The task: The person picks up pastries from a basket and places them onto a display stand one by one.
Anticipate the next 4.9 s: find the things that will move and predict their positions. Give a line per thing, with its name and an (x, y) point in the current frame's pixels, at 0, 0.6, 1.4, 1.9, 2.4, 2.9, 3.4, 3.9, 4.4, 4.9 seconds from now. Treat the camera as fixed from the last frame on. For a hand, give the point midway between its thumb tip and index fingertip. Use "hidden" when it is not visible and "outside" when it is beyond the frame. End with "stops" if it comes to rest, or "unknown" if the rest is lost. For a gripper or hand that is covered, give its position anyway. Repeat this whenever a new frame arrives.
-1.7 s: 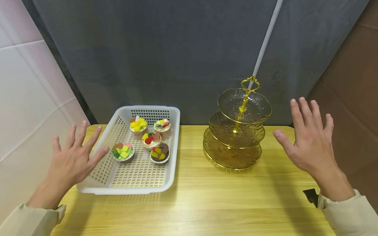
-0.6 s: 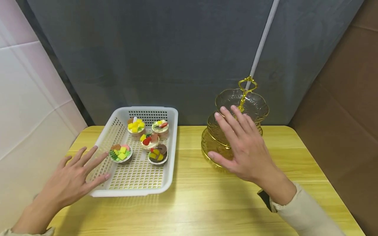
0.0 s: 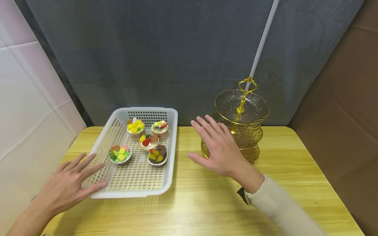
chocolate cupcake with yellow fruit: (157, 156) (157, 156) (157, 156) (157, 156) (157, 156) (155, 157) (153, 158) (149, 155) (145, 148) (149, 146)
left hand: (99, 174) (91, 185) (88, 186) stops
right hand: (182, 137) (171, 141) (155, 149) (150, 154) (150, 156) (151, 158) (147, 153) (143, 152) (139, 148) (143, 145)

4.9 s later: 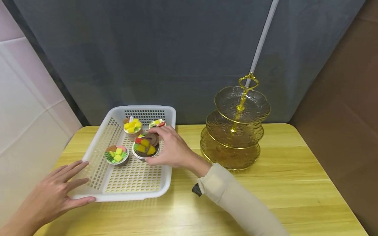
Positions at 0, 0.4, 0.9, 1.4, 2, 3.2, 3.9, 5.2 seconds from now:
chocolate cupcake with yellow fruit: (146, 147) (154, 144) (165, 141) (182, 133) (203, 124) (250, 105) (256, 104) (253, 106)
right hand: (139, 146) (147, 143) (159, 141) (174, 134) (195, 124) (240, 105) (246, 104) (245, 106)

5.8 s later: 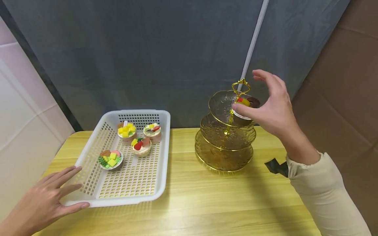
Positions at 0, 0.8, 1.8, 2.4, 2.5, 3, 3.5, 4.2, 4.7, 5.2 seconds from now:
right hand: (232, 91) (172, 110) (131, 139) (118, 149) (115, 150) (100, 151) (99, 152) (105, 165) (109, 163) (109, 164)

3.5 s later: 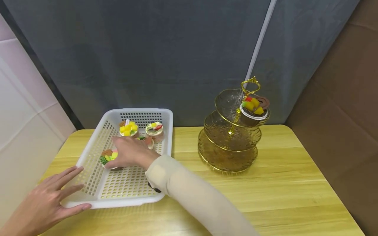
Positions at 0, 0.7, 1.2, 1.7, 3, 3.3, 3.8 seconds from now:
green cupcake with yellow cubes and pink topping: (111, 159) (111, 160) (111, 160) (110, 162) (97, 158) (97, 156) (108, 149)
right hand: (101, 152) (107, 165) (110, 163) (111, 164) (98, 160) (98, 157) (108, 153)

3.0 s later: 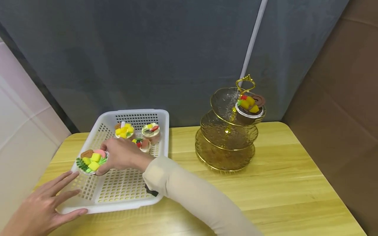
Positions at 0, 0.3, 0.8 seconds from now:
green cupcake with yellow cubes and pink topping: (93, 162) (92, 160) (102, 153)
right hand: (93, 164) (93, 161) (103, 156)

